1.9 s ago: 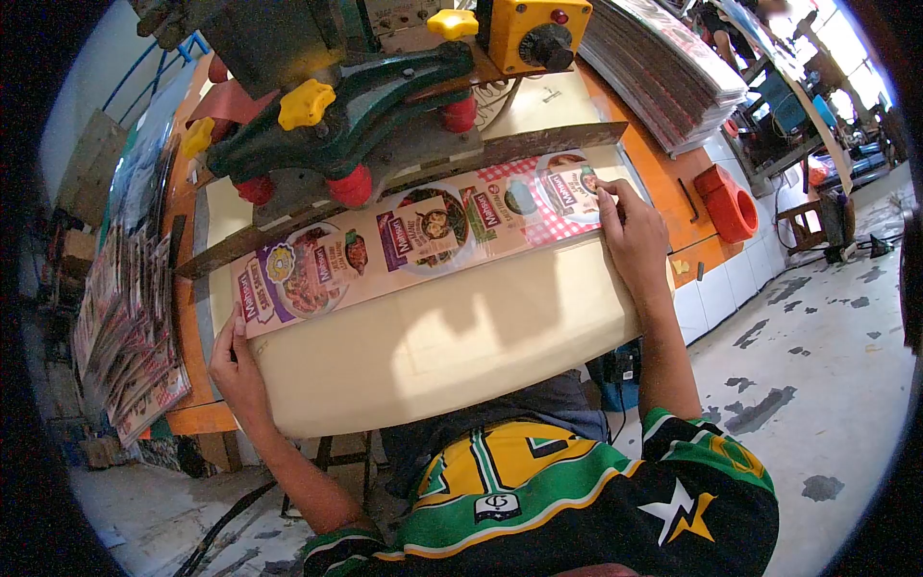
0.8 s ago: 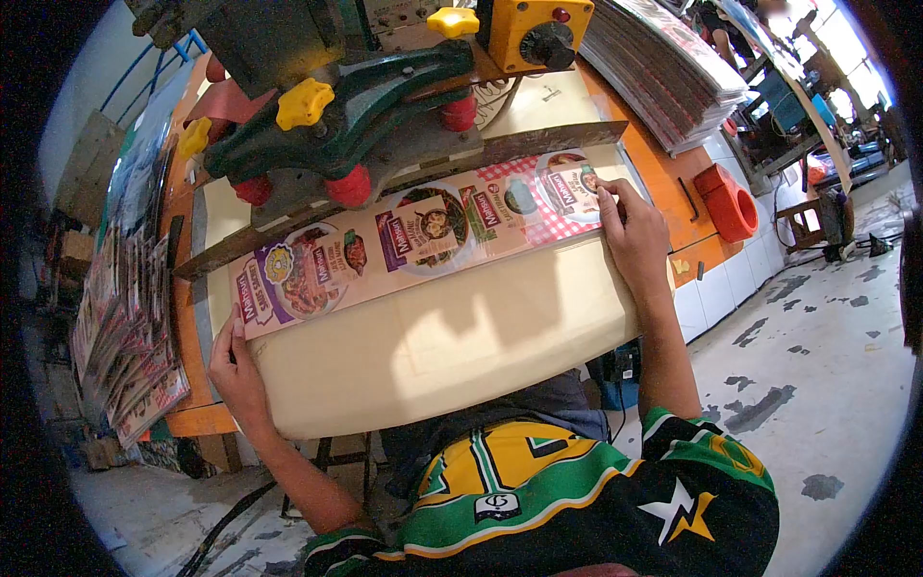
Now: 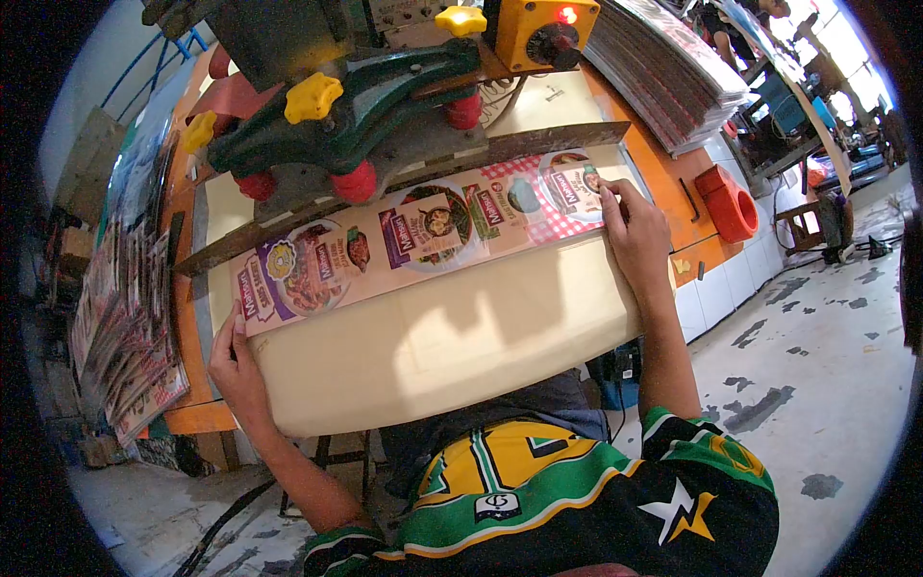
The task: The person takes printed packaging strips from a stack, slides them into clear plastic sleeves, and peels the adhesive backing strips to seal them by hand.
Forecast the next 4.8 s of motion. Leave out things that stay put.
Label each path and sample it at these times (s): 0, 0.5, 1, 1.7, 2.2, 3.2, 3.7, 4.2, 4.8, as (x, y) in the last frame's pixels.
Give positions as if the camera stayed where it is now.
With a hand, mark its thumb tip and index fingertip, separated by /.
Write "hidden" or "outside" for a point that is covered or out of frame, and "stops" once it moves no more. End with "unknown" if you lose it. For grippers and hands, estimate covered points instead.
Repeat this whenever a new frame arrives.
left hand: (236, 322)/(234, 307) (237, 320)/(235, 306) (237, 321)/(235, 306) (238, 320)/(235, 303) (237, 321)/(236, 304) (238, 320)/(235, 304) (237, 319)/(233, 301) (243, 317)/(234, 293) (238, 303)/(236, 282)

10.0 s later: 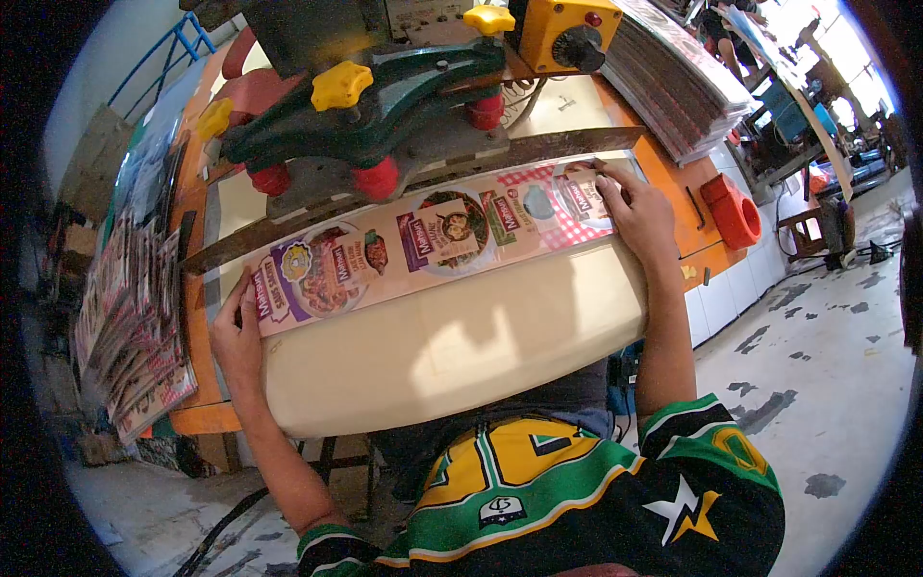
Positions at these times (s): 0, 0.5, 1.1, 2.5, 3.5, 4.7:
left hand: (250, 290)/(246, 268) (250, 289)/(244, 269) (234, 304)/(226, 282) (278, 318)/(262, 289) (286, 314)/(266, 289) (286, 316)/(263, 299)
right hand: (602, 180)/(603, 170) (602, 181)/(604, 167) (617, 173)/(617, 161) (571, 239)/(577, 199) (564, 244)/(574, 199) (563, 241)/(566, 201)

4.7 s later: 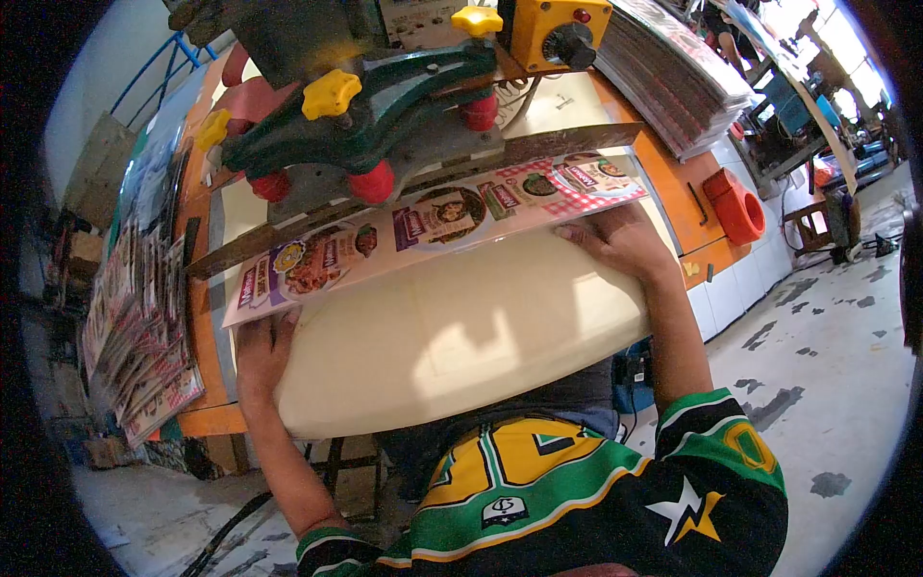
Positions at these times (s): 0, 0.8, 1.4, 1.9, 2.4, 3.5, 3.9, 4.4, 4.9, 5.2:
left hand: (290, 318)/(267, 302) (286, 323)/(270, 289) (304, 314)/(279, 285) (257, 302)/(247, 284) (247, 299)/(242, 287) (204, 326)/(218, 303) (210, 317)/(223, 287) (204, 321)/(217, 289) (190, 314)/(216, 299) (189, 315)/(213, 299)
right hand: (563, 239)/(566, 199) (565, 231)/(569, 196) (572, 228)/(573, 200) (626, 181)/(620, 161) (623, 192)/(610, 166) (642, 180)/(631, 165) (630, 177)/(623, 162) (637, 187)/(623, 153) (627, 189)/(616, 162) (629, 189)/(620, 157)

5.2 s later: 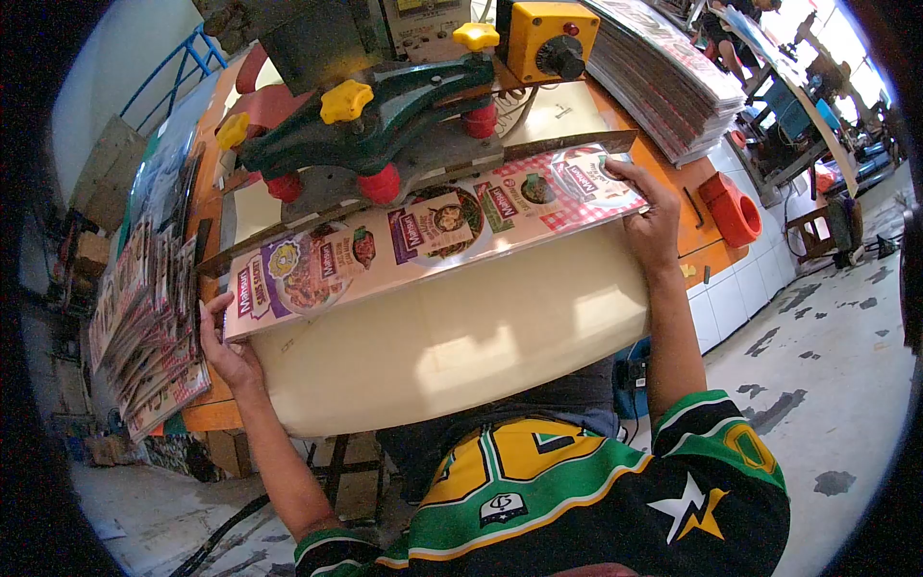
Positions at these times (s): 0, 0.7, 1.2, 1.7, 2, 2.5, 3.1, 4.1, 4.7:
pink printed packaging strip in clear sleeve: (436, 228) (438, 234) (436, 234) (438, 242) (443, 248) (452, 247) (457, 245) (457, 239) (442, 236)
left hand: (200, 310)/(224, 296) (212, 302)/(235, 293) (203, 305)/(230, 292) (196, 310)/(228, 300) (190, 324)/(218, 320) (203, 327)/(222, 319) (213, 326)/(194, 305) (203, 323)/(211, 320) (206, 317)/(226, 309)
right hand: (622, 194)/(613, 163) (614, 198)/(607, 174) (613, 192)/(606, 176) (625, 187)/(616, 179) (673, 181)/(634, 177) (695, 188)/(674, 191) (682, 187)/(679, 139) (663, 181)/(649, 183) (660, 172)/(649, 172)

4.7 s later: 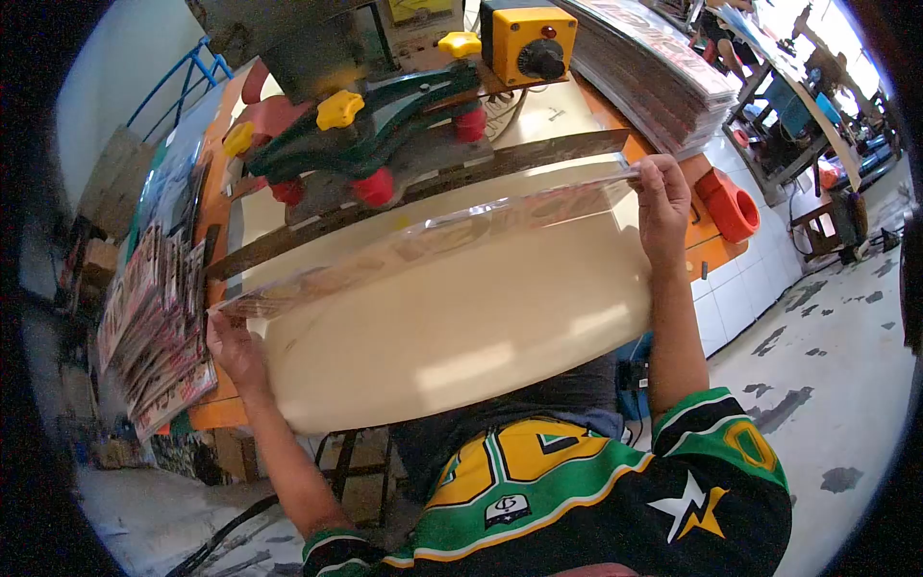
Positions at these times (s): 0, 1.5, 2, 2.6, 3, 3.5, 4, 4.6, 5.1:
pink printed packaging strip in clear sleeve: (437, 235) (431, 284) (442, 280) (402, 300) (399, 300) (383, 307) (377, 309) (378, 300) (385, 305)
left hand: (213, 315)/(233, 308) (289, 326)/(254, 305) (402, 265)/(384, 267) (528, 240)/(516, 234) (569, 235)/(562, 220) (567, 245)/(575, 225) (572, 243)/(578, 227) (561, 229)/(565, 216) (570, 252)/(571, 223)
right hand: (649, 167)/(638, 167) (586, 209)/(595, 206) (627, 191)/(604, 198) (545, 244)/(536, 237) (538, 250)/(526, 245) (539, 252)/(528, 245) (539, 257)/(532, 256) (536, 257)/(520, 250) (537, 274)/(521, 263)

